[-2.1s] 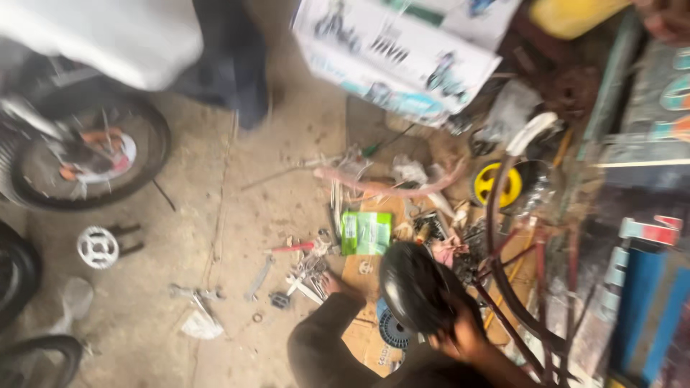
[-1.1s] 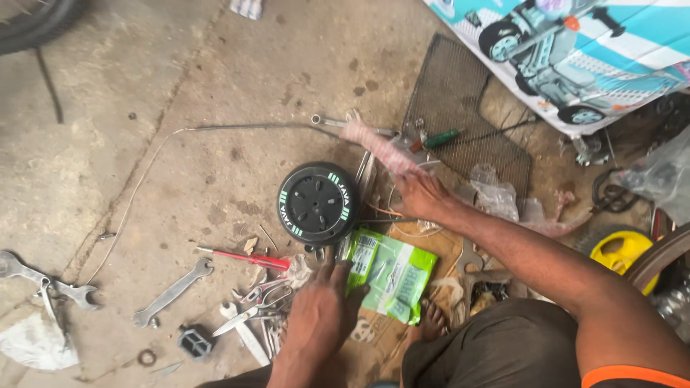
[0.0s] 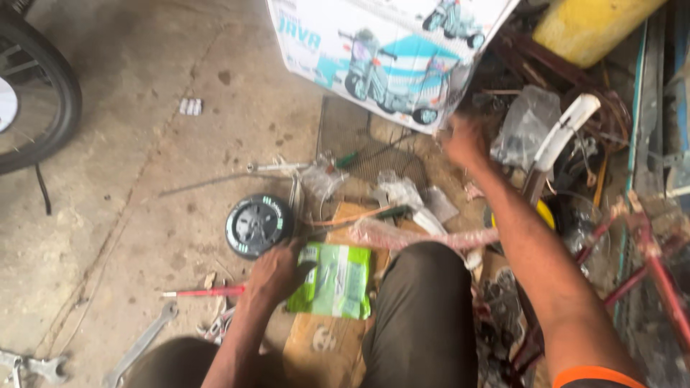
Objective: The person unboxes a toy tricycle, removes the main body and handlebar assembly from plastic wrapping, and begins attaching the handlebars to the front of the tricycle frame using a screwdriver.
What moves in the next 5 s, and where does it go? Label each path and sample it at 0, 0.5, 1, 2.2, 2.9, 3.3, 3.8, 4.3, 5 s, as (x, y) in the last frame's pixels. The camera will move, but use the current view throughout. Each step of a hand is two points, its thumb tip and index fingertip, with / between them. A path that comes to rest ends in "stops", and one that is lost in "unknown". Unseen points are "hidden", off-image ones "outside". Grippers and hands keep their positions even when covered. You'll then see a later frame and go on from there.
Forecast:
JAVA tricycle cardboard box: (388, 54) (388, 35) (385, 29) (351, 120) (401, 146) (385, 142) (350, 148) (363, 150) (345, 133)
mint tricycle body in plastic wrap: hidden hidden (384, 116) (384, 116) (384, 116) (384, 116) (384, 116) (384, 116) (348, 113)
left hand: (312, 264)/(304, 241) (296, 272)/(284, 256) (313, 241)/(307, 225) (321, 224)/(324, 178) (423, 246)/(401, 215) (331, 199)/(324, 191) (195, 147)/(153, 131) (247, 180)/(219, 173) (279, 169)/(258, 150)
right hand: (437, 131)/(448, 116) (470, 26)/(486, 22) (407, 122)/(411, 121) (364, 169)/(383, 163) (520, 160)/(537, 153) (539, 156)/(519, 144) (526, 150)/(522, 142) (345, 281)/(342, 276) (396, 118)/(422, 100)

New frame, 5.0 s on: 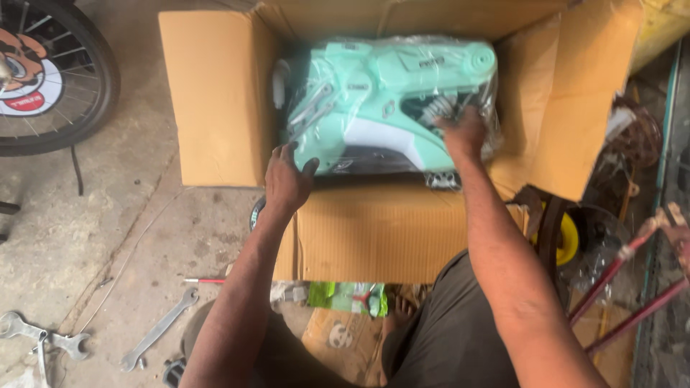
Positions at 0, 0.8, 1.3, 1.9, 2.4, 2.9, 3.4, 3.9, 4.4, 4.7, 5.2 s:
mint tricycle body in plastic wrap: (386, 108) (389, 98) (407, 74) (142, 156) (171, 284) (197, 273) (181, 290) stops
handlebar and front wheel assembly in plastic wrap: hidden hidden hidden (390, 126) (390, 126) (390, 126) (390, 126) (390, 126) (390, 126) (370, 126) (366, 128)
left hand: (313, 159)/(294, 141) (310, 108)/(293, 108) (278, 111)/(282, 112) (49, 196)/(38, 205) (64, 274)/(60, 300) (94, 227)/(91, 247) (77, 224)/(60, 232) unknown
right hand: (430, 117)/(457, 100) (466, 83)/(458, 101) (515, 78)/(502, 98) (284, 170)/(284, 175) (208, 237)/(208, 246) (226, 242)/(244, 233) (199, 244)/(195, 223) (203, 243)/(206, 233) (314, 139)/(321, 137) (395, 141)/(388, 123) (390, 114)/(388, 112)

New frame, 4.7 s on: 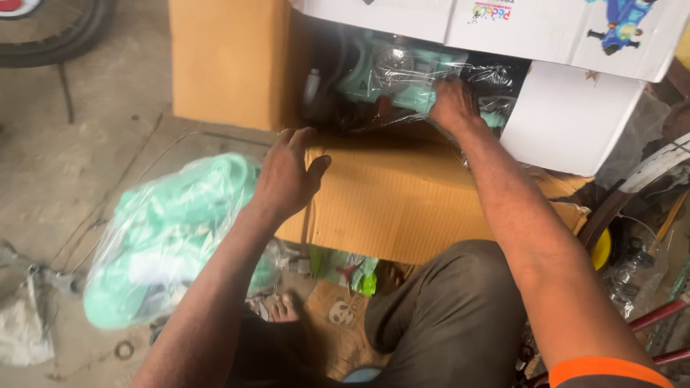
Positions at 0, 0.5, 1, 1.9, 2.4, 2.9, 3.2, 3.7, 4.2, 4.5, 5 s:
JAVA tricycle cardboard box: (420, 113) (420, 113) (420, 113) (420, 113) (420, 113) (420, 113) (420, 113) (420, 113) (420, 113) (395, 153) (394, 149)
handlebar and front wheel assembly in plastic wrap: (410, 86) (405, 89) (404, 79) outside outside outside outside outside stops
left hand: (321, 158)/(307, 129) (323, 99)/(315, 83) (333, 4)/outside unknown
right hand: (438, 110)/(434, 87) (438, 76)/(435, 72) (486, 22)/(495, 28) unknown

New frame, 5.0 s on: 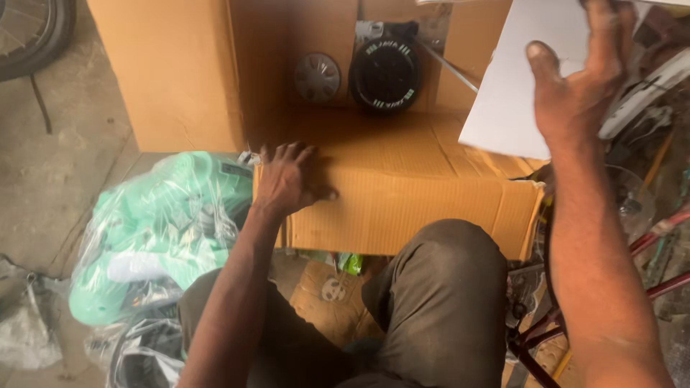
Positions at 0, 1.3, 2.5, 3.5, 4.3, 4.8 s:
JAVA tricycle cardboard box: (372, 113) (366, 85) (407, 166) (351, 139) (336, 124) (425, 140)
black JAVA toy wheel: (385, 75) (385, 75) (374, 159) (384, 150) (391, 160) (395, 56)
grey plastic hubcap: (317, 78) (317, 78) (317, 78) (326, 165) (420, 149) (468, 59)
left hand: (328, 187)/(313, 143) (214, 129)/(213, 123) (260, 198)/(254, 188) (251, 199)/(246, 194) (280, 171)/(259, 144) (282, 136)/(271, 132)
right hand: (518, 67)/(572, 20) outside (386, 176)/(372, 162) (325, 147)/(321, 145) (407, 159)/(391, 120) (459, 112)/(443, 32)

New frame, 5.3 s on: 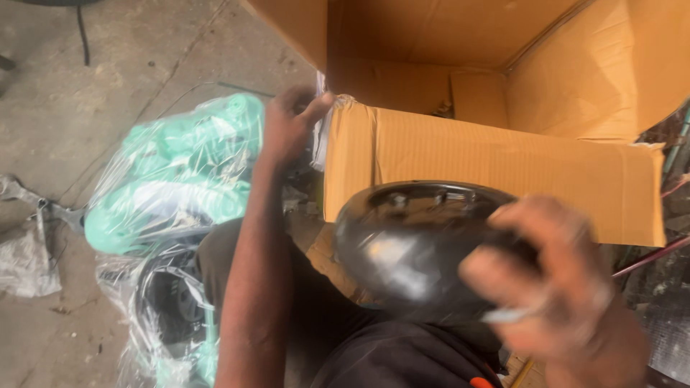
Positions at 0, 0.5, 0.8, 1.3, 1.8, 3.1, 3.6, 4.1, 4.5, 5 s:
JAVA tricycle cardboard box: (485, 97) (483, 98) (489, 98) (488, 97) (507, 80) (499, 40) outside hidden hidden hidden
black JAVA toy wheel: (431, 250) (378, 329) (337, 243) (325, 232) (320, 231) stops
grey plastic hubcap: (517, 313) (492, 325) (355, 253) (333, 262) hidden hidden hidden (283, 288) stops
metal axle with black spacers: (511, 94) (511, 94) (511, 94) (511, 94) (511, 94) (511, 94) (511, 94) (511, 94) (490, 96) (481, 93)
left hand: (329, 101)/(315, 92) (329, 110)/(316, 102) (308, 111)/(294, 106) (305, 119)/(288, 111) (315, 118)/(300, 114) (407, 82)/(413, 78) outside (411, 135)/(397, 134) (349, 168)/(340, 169) (326, 180)/(318, 182)
right hand: (460, 302)/(477, 258) (404, 370)/(387, 364) (369, 258)/(324, 227) (349, 249)/(335, 214) (484, 87)/(552, 44) unknown

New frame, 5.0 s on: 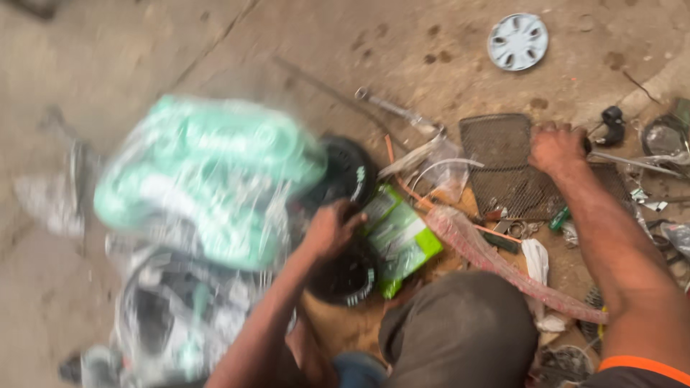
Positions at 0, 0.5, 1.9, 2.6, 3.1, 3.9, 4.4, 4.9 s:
mint tricycle body in plastic wrap: (210, 178) (210, 178) (210, 178) (210, 178) (210, 178) (199, 163) (197, 170) (207, 180)
metal axle with black spacers: (609, 155) (465, 131) (256, 265) (257, 262) (355, 184) (380, 194) (408, 183) (408, 183)
left hand: (365, 217)/(356, 211) (310, 272)/(300, 249) (280, 240)/(274, 239) (263, 243)/(262, 235) (287, 218)/(276, 206) (277, 205)/(245, 186) (281, 202)/(251, 185) (194, 209)/(206, 203)
right hand: (526, 156)/(536, 129) (437, 144)/(438, 113) (382, 155)/(395, 110) (336, 223)/(331, 209) (383, 182)/(377, 177) (372, 171)/(388, 156) (270, 172)/(277, 87) (249, 161)/(266, 98)

